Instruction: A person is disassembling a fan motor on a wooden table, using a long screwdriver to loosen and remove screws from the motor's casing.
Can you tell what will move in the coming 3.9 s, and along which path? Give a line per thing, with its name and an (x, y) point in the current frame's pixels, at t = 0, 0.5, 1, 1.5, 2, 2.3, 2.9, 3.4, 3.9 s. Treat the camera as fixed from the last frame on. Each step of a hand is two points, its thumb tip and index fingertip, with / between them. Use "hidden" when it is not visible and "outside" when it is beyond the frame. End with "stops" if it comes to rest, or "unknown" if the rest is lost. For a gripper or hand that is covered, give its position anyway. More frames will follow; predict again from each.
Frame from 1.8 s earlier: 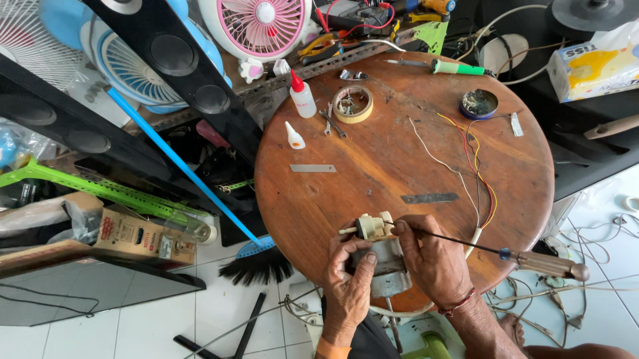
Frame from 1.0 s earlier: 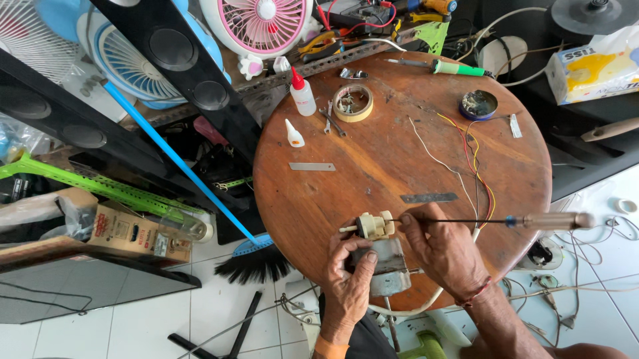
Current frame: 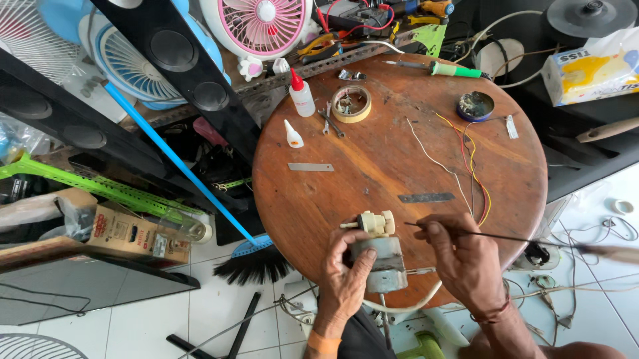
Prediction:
long screwdriver with clear handle: (529, 241) (572, 278) (573, 321) (463, 286) (459, 297) (466, 305) (627, 342) (557, 316) (541, 315)
left hand: (372, 249)/(369, 238) (448, 307)/(445, 296) (348, 268)/(360, 281) (414, 324)/(403, 331) (329, 299)/(331, 302) (315, 288)/(330, 307) (314, 289)/(326, 299) (324, 293)/(324, 288) (325, 293)/(325, 288)
right hand: (432, 225)/(425, 225) (484, 288)/(459, 292) (479, 337)/(461, 328) (447, 332)/(437, 323) (453, 340)/(446, 333) (459, 349)/(452, 343) (555, 337)/(519, 339) (457, 267)/(450, 256) (446, 266)/(438, 253)

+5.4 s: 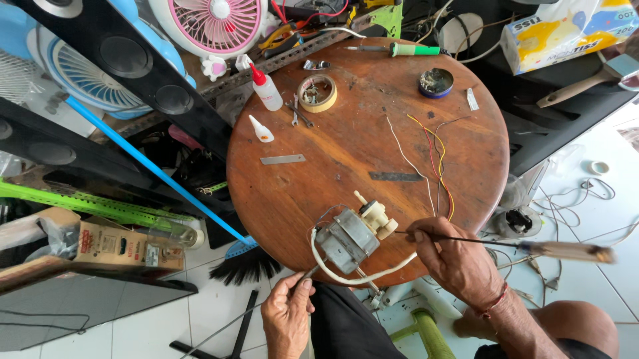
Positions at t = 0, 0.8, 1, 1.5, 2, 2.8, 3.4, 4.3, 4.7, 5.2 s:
long screwdriver with clear handle: (504, 244) (524, 262) (513, 255) (502, 256) (505, 247) (503, 239) (501, 210) (531, 235) (525, 243) (508, 253)
left hand: (306, 279)/(306, 274) (302, 276)/(307, 276) (305, 278)/(309, 281) (299, 275)/(311, 289) (298, 275)/(311, 290) (298, 275)/(310, 289) (298, 275)/(310, 288) (304, 281)/(302, 275) (286, 273)/(310, 291) (292, 273)/(313, 291)
right hand: (419, 235)/(412, 229) (428, 239)/(423, 229) (419, 233)/(411, 226) (414, 234)/(407, 224) (416, 232)/(408, 224) (415, 229)/(407, 224) (421, 225)/(409, 232) (438, 234)/(425, 237) (425, 231)/(416, 225) (417, 234)/(409, 224)

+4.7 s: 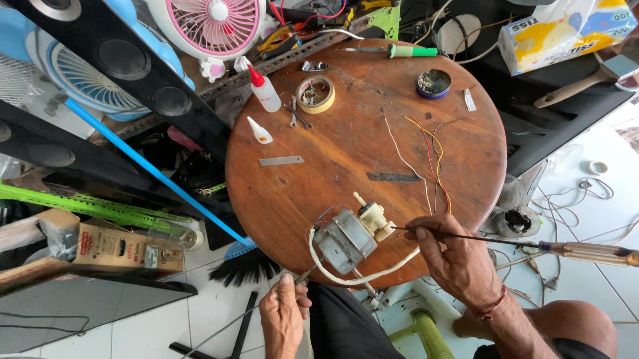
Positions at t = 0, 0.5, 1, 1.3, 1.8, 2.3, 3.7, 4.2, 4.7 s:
long screwdriver with clear handle: (519, 243) (503, 253) (498, 255) (506, 239) (505, 233) (500, 245) (496, 243) (495, 241) (518, 244)
left hand: (283, 274)/(308, 292) (289, 274)/(310, 291) (295, 276)/(305, 288) (294, 275)/(304, 289) (294, 275)/(304, 288) (295, 275)/(304, 288) (295, 275)/(305, 289) (297, 279)/(301, 280) (292, 276)/(306, 286)
right hand: (421, 231)/(413, 226) (413, 234)/(405, 224) (410, 235)/(402, 227) (416, 233)/(408, 228) (418, 233)/(407, 229) (410, 234)/(404, 226) (409, 231)/(405, 224) (408, 229)/(404, 224) (424, 233)/(417, 226)

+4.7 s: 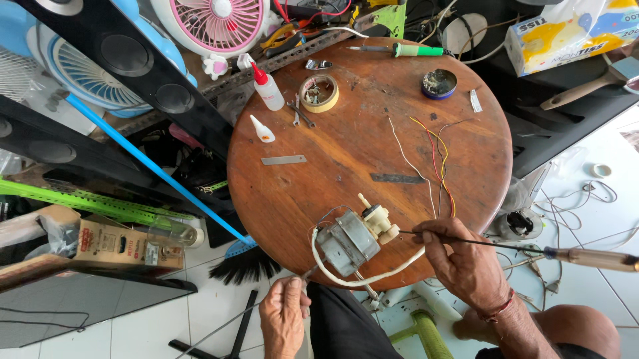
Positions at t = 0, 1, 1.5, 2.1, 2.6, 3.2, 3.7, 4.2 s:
long screwdriver with clear handle: (523, 248) (526, 303) (528, 342) (532, 276) (515, 268) (506, 282) (511, 265) (531, 287)
left hand: (293, 277)/(307, 286) (284, 294)/(296, 284) (390, 358)/(398, 355) (296, 306)/(284, 292) (288, 287)/(300, 293) (296, 285)/(304, 283) (299, 285)/(301, 279) (298, 297)/(295, 283)
right hand: (427, 235)/(421, 228) (438, 272)/(429, 261) (444, 351)/(414, 351) (432, 247)/(421, 238) (416, 238)/(409, 230) (410, 241)/(403, 231) (413, 241)/(409, 234) (425, 263)/(419, 258)

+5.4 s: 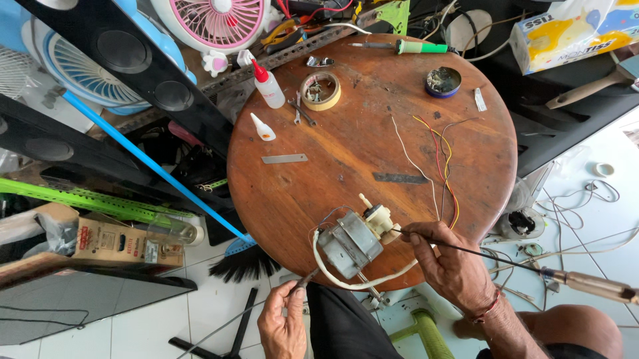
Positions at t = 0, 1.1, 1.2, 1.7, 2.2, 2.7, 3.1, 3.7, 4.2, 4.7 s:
long screwdriver with clear handle: (516, 264) (517, 258) (522, 241) (523, 238) (525, 230) (525, 234) (521, 234) (521, 239) (516, 226) (508, 214)
left hand: (297, 290)/(298, 284) (300, 283)/(306, 284) (297, 281)/(307, 287) (297, 281)/(305, 283) (296, 279)/(305, 284) (299, 281)/(301, 273) (294, 278)/(305, 279) (297, 279)/(304, 280) (296, 277)/(308, 285) (292, 276)/(306, 286)

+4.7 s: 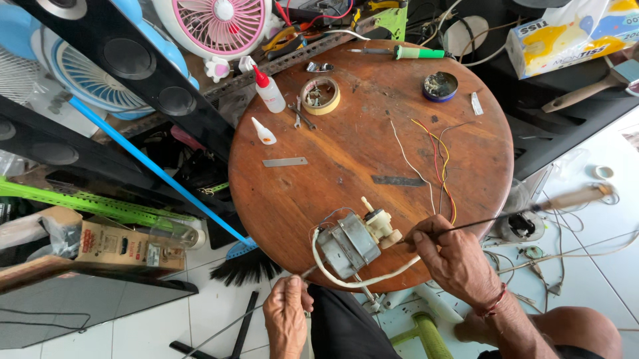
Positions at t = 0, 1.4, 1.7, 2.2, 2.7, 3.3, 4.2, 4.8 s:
long screwdriver with clear handle: (505, 215) (510, 275) (498, 244) (513, 282) (508, 308) (502, 310) (521, 299) (516, 310)
right hand: (418, 233)/(408, 238) (411, 244)/(407, 235) (413, 246)/(410, 239) (413, 246)/(409, 238) (416, 255)/(413, 246) (413, 253)/(411, 247) (423, 250)/(419, 244) (417, 254)/(414, 246)

